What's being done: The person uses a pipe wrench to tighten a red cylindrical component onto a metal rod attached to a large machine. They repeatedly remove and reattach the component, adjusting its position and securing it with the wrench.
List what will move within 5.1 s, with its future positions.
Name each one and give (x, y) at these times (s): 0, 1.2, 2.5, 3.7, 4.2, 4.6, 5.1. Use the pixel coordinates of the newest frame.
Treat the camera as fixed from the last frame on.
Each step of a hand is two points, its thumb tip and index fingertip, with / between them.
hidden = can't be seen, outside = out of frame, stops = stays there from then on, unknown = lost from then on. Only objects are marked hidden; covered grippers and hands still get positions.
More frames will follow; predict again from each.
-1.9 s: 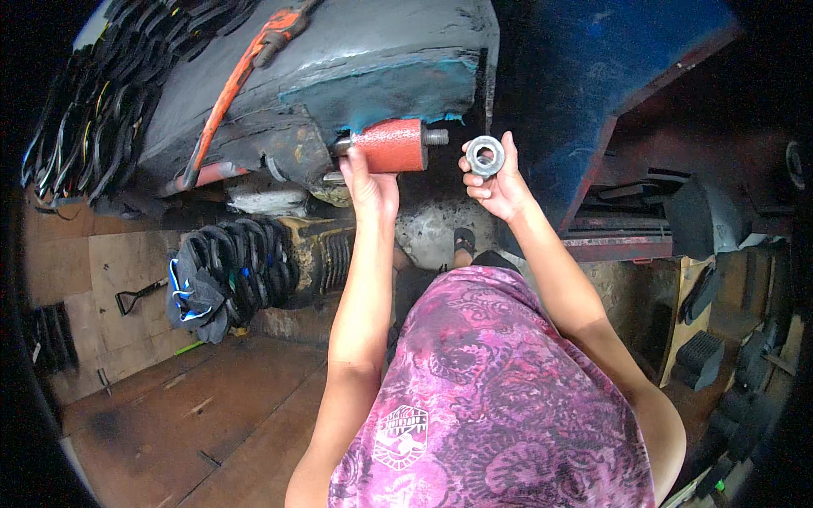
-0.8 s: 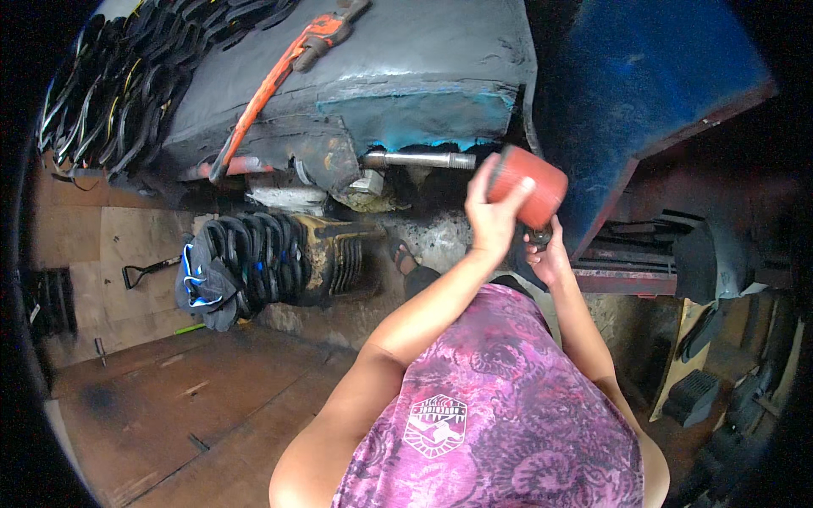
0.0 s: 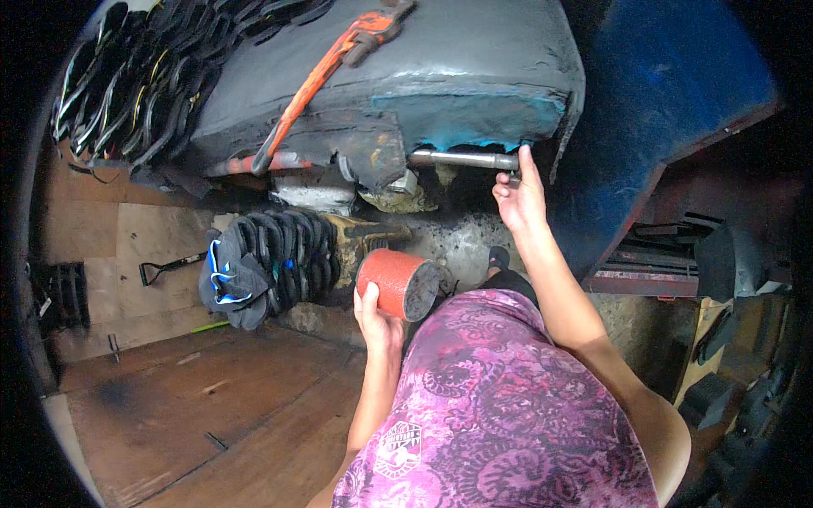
red abrasive cylinder drum: (398, 284) (502, 254) (516, 209) (539, 185) (528, 179) (530, 170) (516, 167)
metal washer: (518, 165) (432, 158) stops
metal washer: hidden hidden (462, 205) (426, 229) (602, 161) (611, 157) (484, 241)
left hand: (370, 284)/(369, 269) (488, 227)/(495, 220) (449, 205)/(465, 209) (410, 222)/(433, 224) (608, 163)/(601, 176) (614, 167)/(608, 184) (481, 241)/(491, 245)
right hand: (526, 148)/(516, 153) (530, 215)/(489, 224) (543, 221)/(525, 205) (570, 207)/(564, 175) (562, 209)/(556, 177) (588, 180)/(565, 161) (575, 161)/(538, 152)

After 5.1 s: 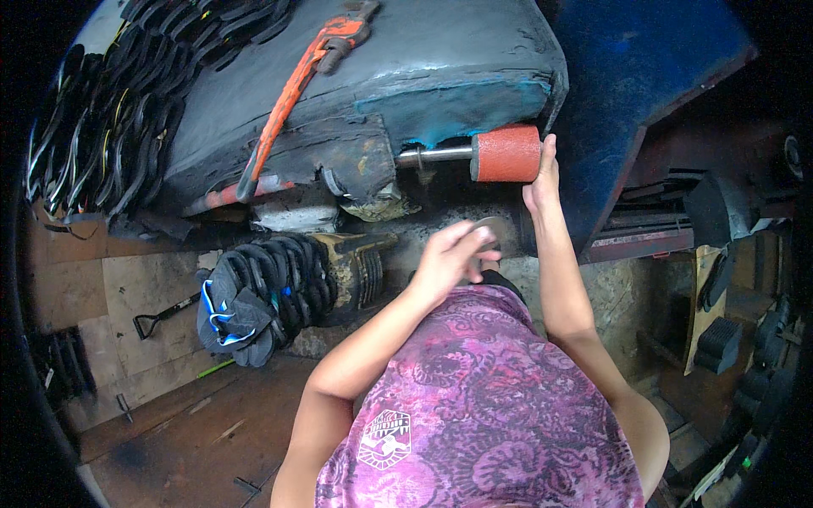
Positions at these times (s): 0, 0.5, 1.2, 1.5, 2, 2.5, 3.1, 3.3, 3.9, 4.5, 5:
red abrasive cylinder drum: (506, 154) (455, 159) stops
metal washer: (485, 232) (410, 249) (493, 228) (529, 176) (498, 149) (486, 154) stops
metal hex nut: hidden hidden hidden hidden hidden (523, 171) (507, 149) stops
left hand: (483, 232)/(492, 235) (404, 252)/(418, 244) (463, 226)/(479, 238) (446, 234)/(459, 243) (417, 242)/(430, 246) (427, 235)/(438, 241) (409, 239)/(422, 244) (411, 235)/(422, 239) (436, 227)/(445, 232) (427, 230)/(436, 231) (430, 235)/(439, 234)
right hand: (558, 139)/(519, 135) (515, 173)/(499, 175) (511, 228)/(503, 232) (539, 177)/(531, 174) (494, 161)/(497, 146) (548, 142)/(516, 156) (511, 144)/(503, 140) (510, 141)/(503, 144) (509, 132)/(500, 151) (510, 147)/(498, 143) (513, 182)/(510, 161)

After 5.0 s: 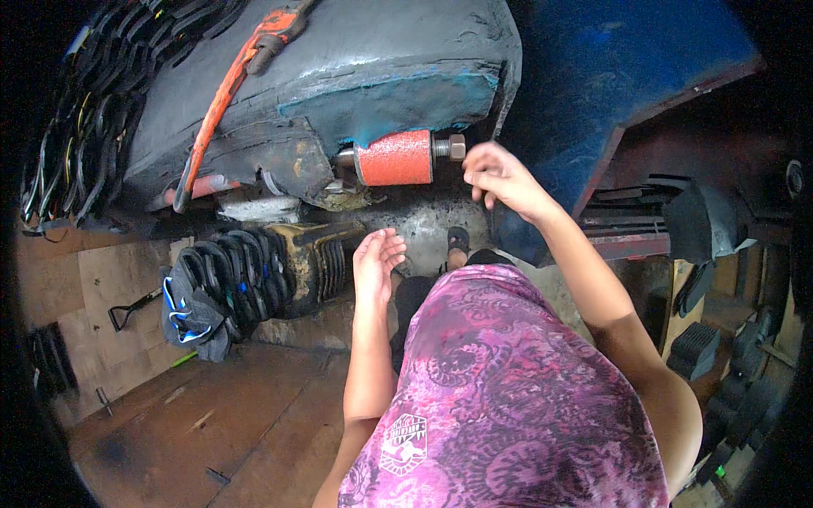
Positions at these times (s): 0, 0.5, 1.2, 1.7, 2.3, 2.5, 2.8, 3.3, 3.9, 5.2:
orange pipe wrench: (229, 86) (229, 86) (229, 86) (229, 86) (229, 86) (239, 77) (245, 72) (450, 230) (449, 201) (451, 215)
left hand: (380, 234)/(391, 232) (384, 231)/(395, 232) (367, 228)/(379, 224) (298, 221)/(311, 215) (156, 194)/(173, 180) (187, 153)/(192, 140) (227, 154)/(209, 117) (433, 311)/(424, 288) (342, 195)/(385, 175) (361, 168)/(379, 134)
right hand: (467, 181)/(467, 158) (469, 136)/(464, 173) (462, 143)/(459, 155) (454, 136)/(453, 171) (460, 151)/(455, 158) (453, 152)/(446, 148) (475, 154)/(468, 162) (474, 238)/(426, 237) (441, 207)/(453, 185) (444, 212)/(454, 205)

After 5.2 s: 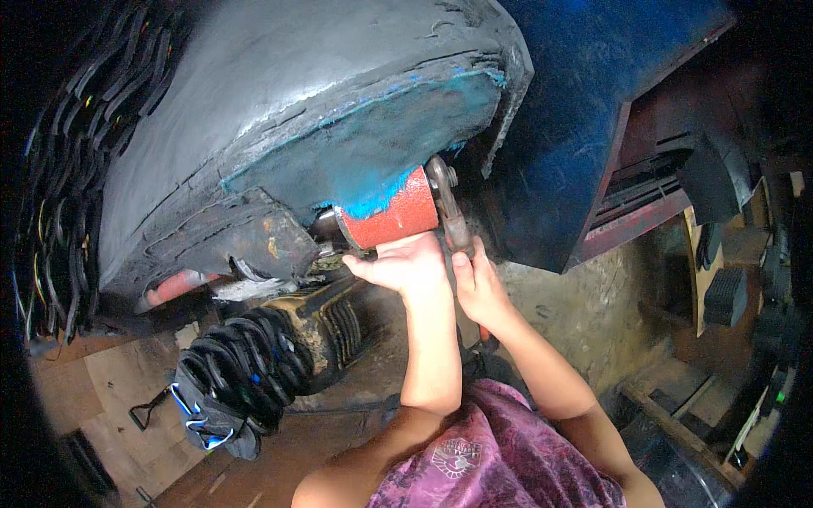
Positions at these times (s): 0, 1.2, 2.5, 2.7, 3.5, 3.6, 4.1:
red abrasive cylinder drum: (389, 213) (387, 212) (388, 216) (387, 216) (386, 216) (387, 217) (401, 178)
orange pipe wrench: (462, 251) (469, 255) (463, 253) (465, 254) (463, 252) (464, 254) (477, 239)
left hand: (347, 226)/(358, 181) (336, 206)/(339, 160) (331, 220)/(339, 165) (338, 212)/(344, 162) (330, 219)/(334, 162) (331, 217)/(336, 162) (356, 255)/(382, 231)
right hand: (456, 253)/(462, 239) (459, 259)/(462, 249) (456, 262)/(460, 242) (457, 261)/(456, 247) (462, 262)/(457, 256) (464, 262)/(459, 256) (512, 224)/(464, 246)

